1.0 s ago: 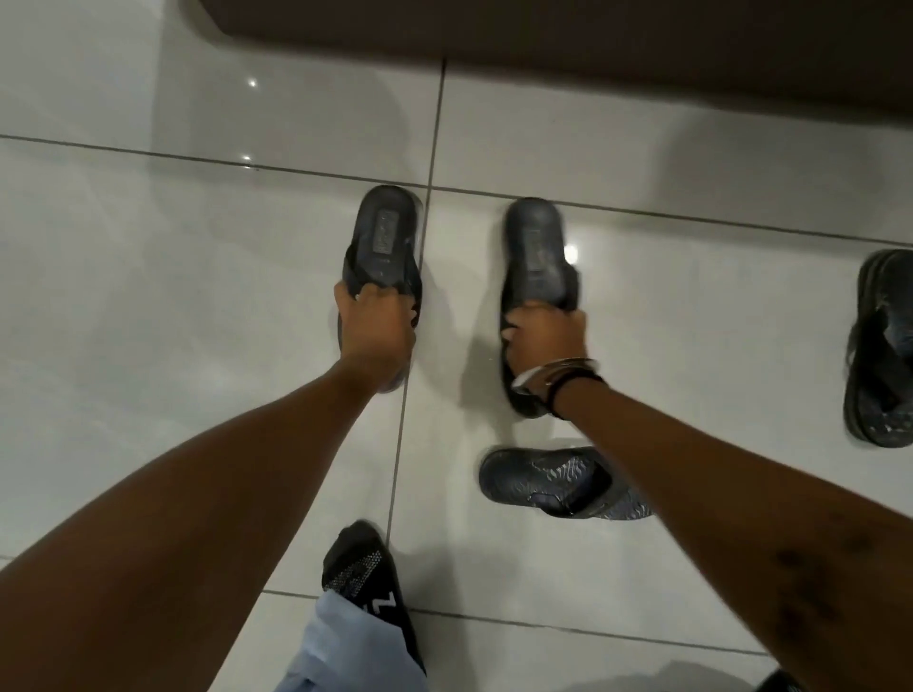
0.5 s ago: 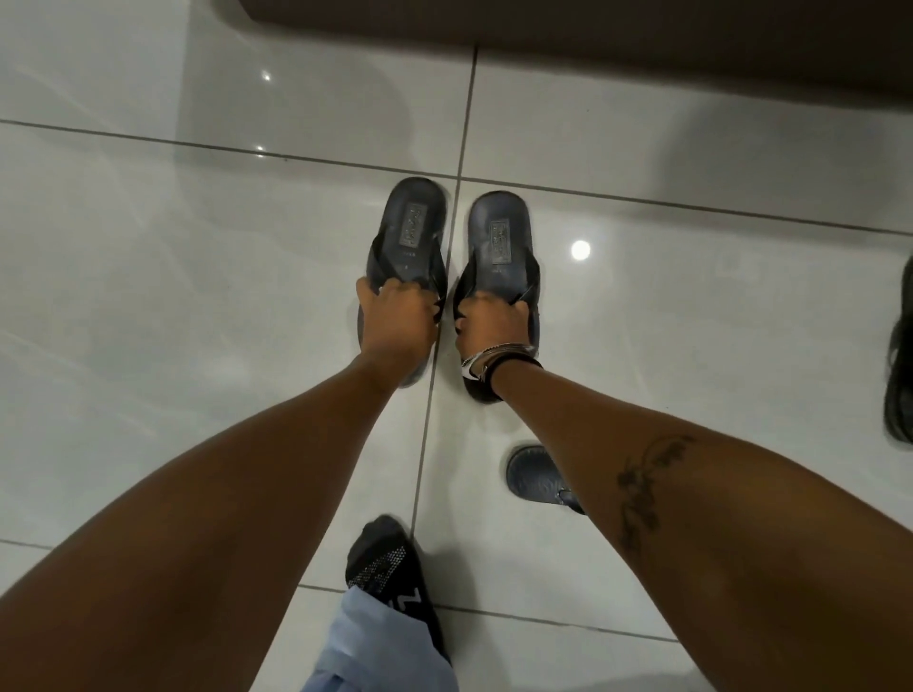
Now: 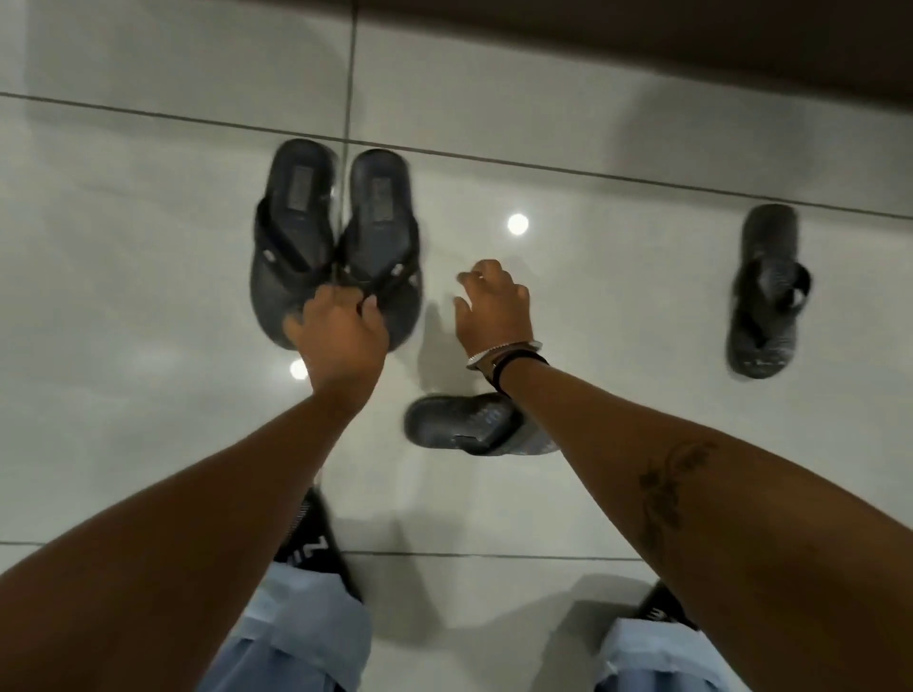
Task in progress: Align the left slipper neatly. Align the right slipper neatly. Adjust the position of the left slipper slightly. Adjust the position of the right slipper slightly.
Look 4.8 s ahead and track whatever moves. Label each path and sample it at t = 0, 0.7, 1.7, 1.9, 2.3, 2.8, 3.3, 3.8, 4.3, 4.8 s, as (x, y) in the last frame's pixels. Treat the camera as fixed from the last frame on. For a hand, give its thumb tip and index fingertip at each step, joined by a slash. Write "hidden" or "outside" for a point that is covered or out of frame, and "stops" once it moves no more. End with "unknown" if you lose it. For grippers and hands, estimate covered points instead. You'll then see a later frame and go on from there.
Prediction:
black flip-flop with rectangular label: (294, 243) (294, 243) (294, 243) (294, 243) (294, 243) (295, 244) (281, 267) (225, 243) (218, 238) (264, 245)
black flip-flop with rectangular label: (382, 248) (382, 248) (382, 248) (382, 248) (382, 248) (385, 255) (368, 276) (306, 249) (304, 247) (337, 251)
black flip-flop with wavy pattern: (485, 424) (509, 404) (681, 302) (683, 297) (678, 304) stops
black flip-flop with wavy pattern: (767, 291) (766, 295) (751, 311) (740, 312) stops
left hand: (365, 304)/(360, 311) (556, 402)/(532, 403) (714, 332)/(697, 330) (710, 326)/(695, 327) (690, 319)/(677, 319) (370, 261)/(339, 260) (326, 269)/(321, 274) (259, 239)/(253, 243) (254, 237)/(249, 247) (533, 277)/(501, 233)
right hand: (462, 299)/(462, 281) (750, 316)/(753, 301) (756, 331)/(748, 322) (744, 332)/(739, 314) (734, 349)/(733, 336) (495, 331)/(532, 281) (483, 345)/(525, 270) (486, 344)/(527, 270) (489, 344)/(527, 272) (620, 292)/(641, 274)

